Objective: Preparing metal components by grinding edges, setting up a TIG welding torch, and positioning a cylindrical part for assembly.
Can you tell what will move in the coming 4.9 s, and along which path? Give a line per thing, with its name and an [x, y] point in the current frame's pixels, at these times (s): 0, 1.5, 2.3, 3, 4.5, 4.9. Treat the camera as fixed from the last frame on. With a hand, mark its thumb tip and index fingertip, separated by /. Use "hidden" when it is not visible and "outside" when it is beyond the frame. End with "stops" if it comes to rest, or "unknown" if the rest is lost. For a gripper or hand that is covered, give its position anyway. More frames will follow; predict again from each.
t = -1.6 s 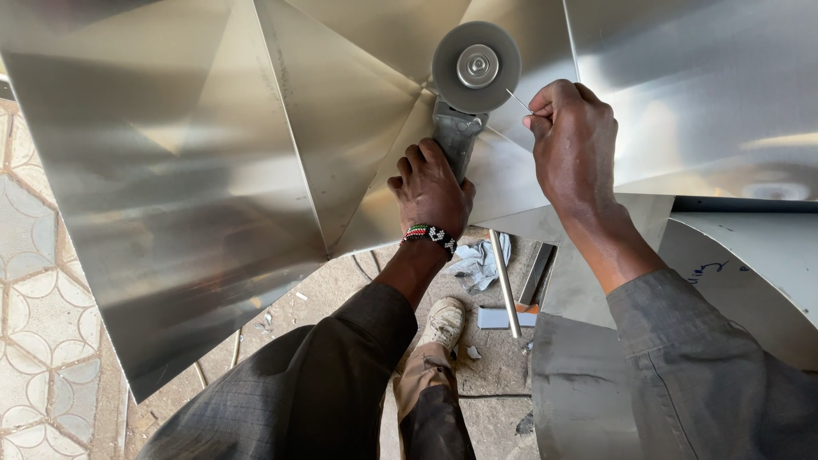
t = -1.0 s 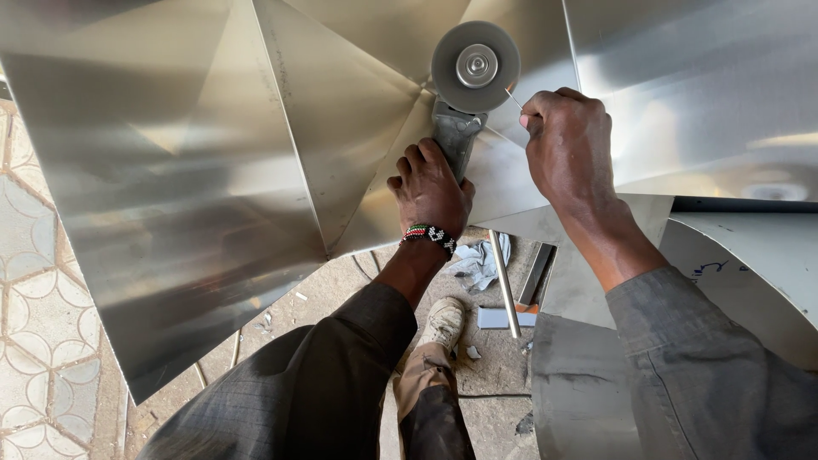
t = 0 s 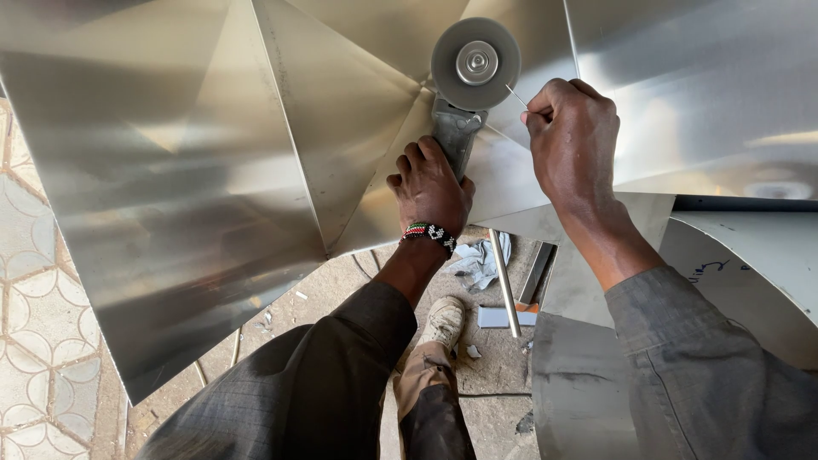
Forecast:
thin tungsten electrode rod: [521, 101] [520, 96] [529, 91] [542, 83] [521, 94] [527, 94]
right hand: [531, 116]/[531, 120] [533, 112]/[530, 108] [537, 107]/[543, 99] [544, 94]/[545, 84] [534, 108]/[530, 110] [550, 109]/[545, 106]

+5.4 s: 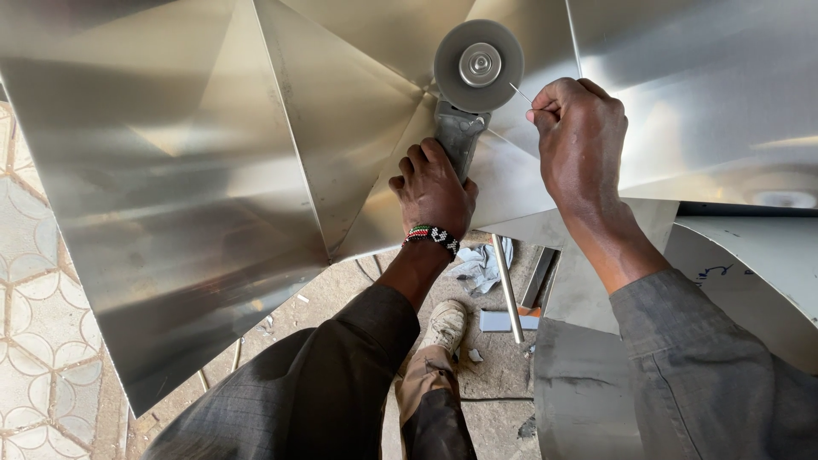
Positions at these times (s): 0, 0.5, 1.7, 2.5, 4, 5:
thin tungsten electrode rod: [525, 98] [525, 98] [526, 95] [547, 94] [558, 100] [510, 97]
left hand: [467, 186]/[431, 151] [466, 186]/[431, 151] [467, 185]/[429, 149] [469, 184]/[432, 150] [426, 266]/[403, 215] [447, 249]/[407, 228]
right hand: [540, 114]/[535, 110] [533, 113]/[533, 111] [535, 112]/[532, 107] [558, 111]/[566, 87] [565, 117]/[565, 103] [516, 104]/[520, 99]

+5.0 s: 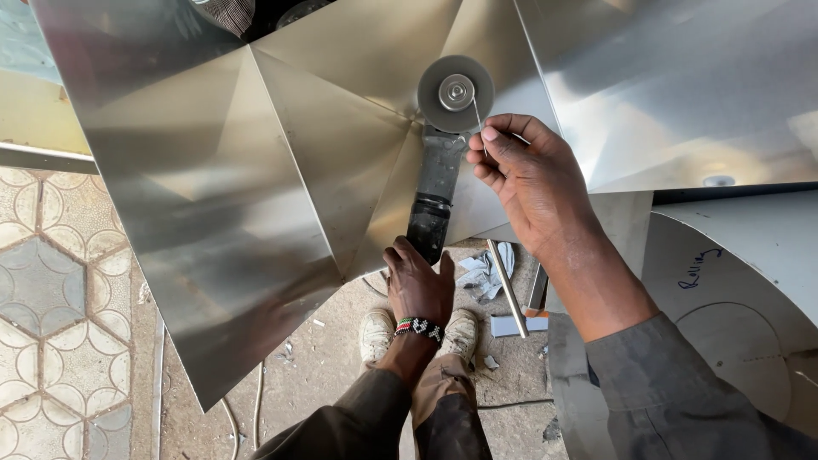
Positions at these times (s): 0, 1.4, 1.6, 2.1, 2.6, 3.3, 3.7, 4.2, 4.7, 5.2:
thin tungsten electrode rod: [479, 125] outside outside hidden hidden hidden hidden hidden hidden hidden
left hand: [446, 259]/[408, 245] outside outside unknown
right hand: [484, 130]/[488, 125] outside outside outside outside unknown

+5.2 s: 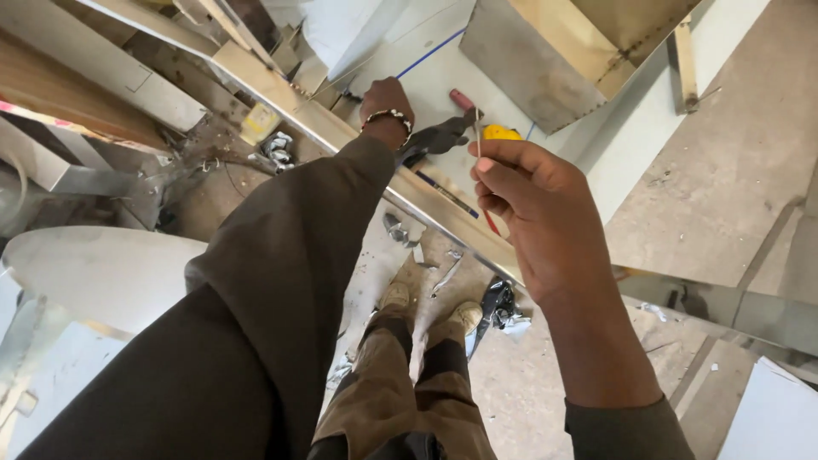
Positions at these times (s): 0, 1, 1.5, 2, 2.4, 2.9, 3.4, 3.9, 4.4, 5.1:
thin tungsten electrode rod: [478, 138] [552, 249] [583, 341] [616, 364] [610, 361] [588, 336] [546, 363] [571, 420] [578, 456] outside
small copper collet: hidden [489, 172] [530, 231] [476, 291] [466, 319] [461, 302] [513, 334] [515, 385] hidden outside
left hand: [399, 114]/[395, 101] [487, 181]/[499, 172] [513, 229]/[525, 234] [461, 324]/[520, 258] [440, 335]/[514, 279] [429, 296]/[501, 265] [504, 376]/[480, 105] [508, 413]/[497, 352] unknown
right hand: [483, 165]/[471, 150] [549, 277]/[524, 250] [590, 385]/[569, 345] [638, 411]/[598, 359] [647, 424]/[615, 369] [637, 399]/[607, 344] [564, 403]/[555, 352] unknown

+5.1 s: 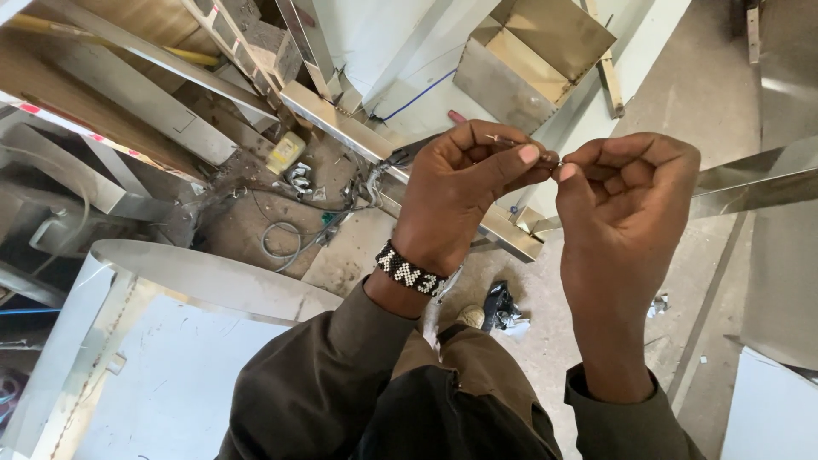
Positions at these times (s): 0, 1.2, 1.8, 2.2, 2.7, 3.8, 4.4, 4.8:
thin tungsten electrode rod: [527, 151] [488, 154] [470, 202] hidden hidden [504, 154] stops
small copper collet: [534, 153] [488, 154] hidden hidden hidden [502, 152] stops
left hand: [533, 154]/[529, 141] [499, 153]/[493, 149] [467, 201]/[469, 198] [464, 200]/[467, 200] [461, 200]/[465, 200] [488, 139]/[498, 136] [487, 138]/[490, 143] [487, 133]/[490, 142]
right hand: [565, 166]/[614, 151] [557, 184]/[589, 159] [471, 206]/[474, 197] [464, 199]/[465, 198] [465, 198]/[468, 197] [511, 165]/[514, 158] [504, 163]/[515, 158] [502, 165]/[517, 164]

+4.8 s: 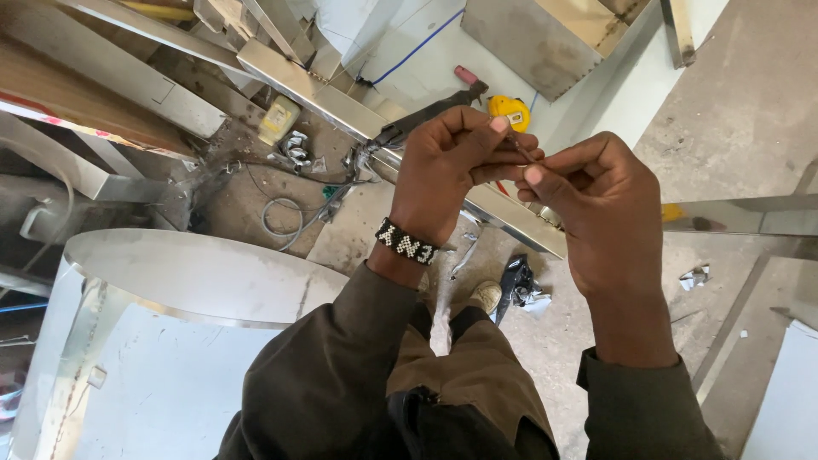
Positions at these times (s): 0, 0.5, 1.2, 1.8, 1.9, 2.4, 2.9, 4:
thin tungsten electrode rod: [525, 153] [533, 146] [584, 114] [571, 34] [573, 30] [585, 26] hidden hidden
small copper collet: [521, 149] [529, 141] [584, 114] [568, 32] [570, 28] [580, 25] hidden hidden
black TIG torch with pink nozzle: [428, 112] [428, 112] [469, 113] [477, 115] [482, 119] [504, 129] [535, 117] [573, 168]
left hand: [503, 124]/[508, 136] [514, 124]/[525, 123] [455, 144]/[450, 127] [462, 163]/[458, 124] [470, 168]/[458, 127] [491, 183]/[474, 141] [547, 185]/[505, 135] [479, 25]/[491, 2]
right hand: [526, 170]/[548, 167] [539, 163]/[558, 162] [597, 132]/[601, 125] [595, 50]/[594, 45] [596, 48]/[595, 43] [600, 29]/[601, 20] [601, 24]/outside [603, 99]/[649, 2]

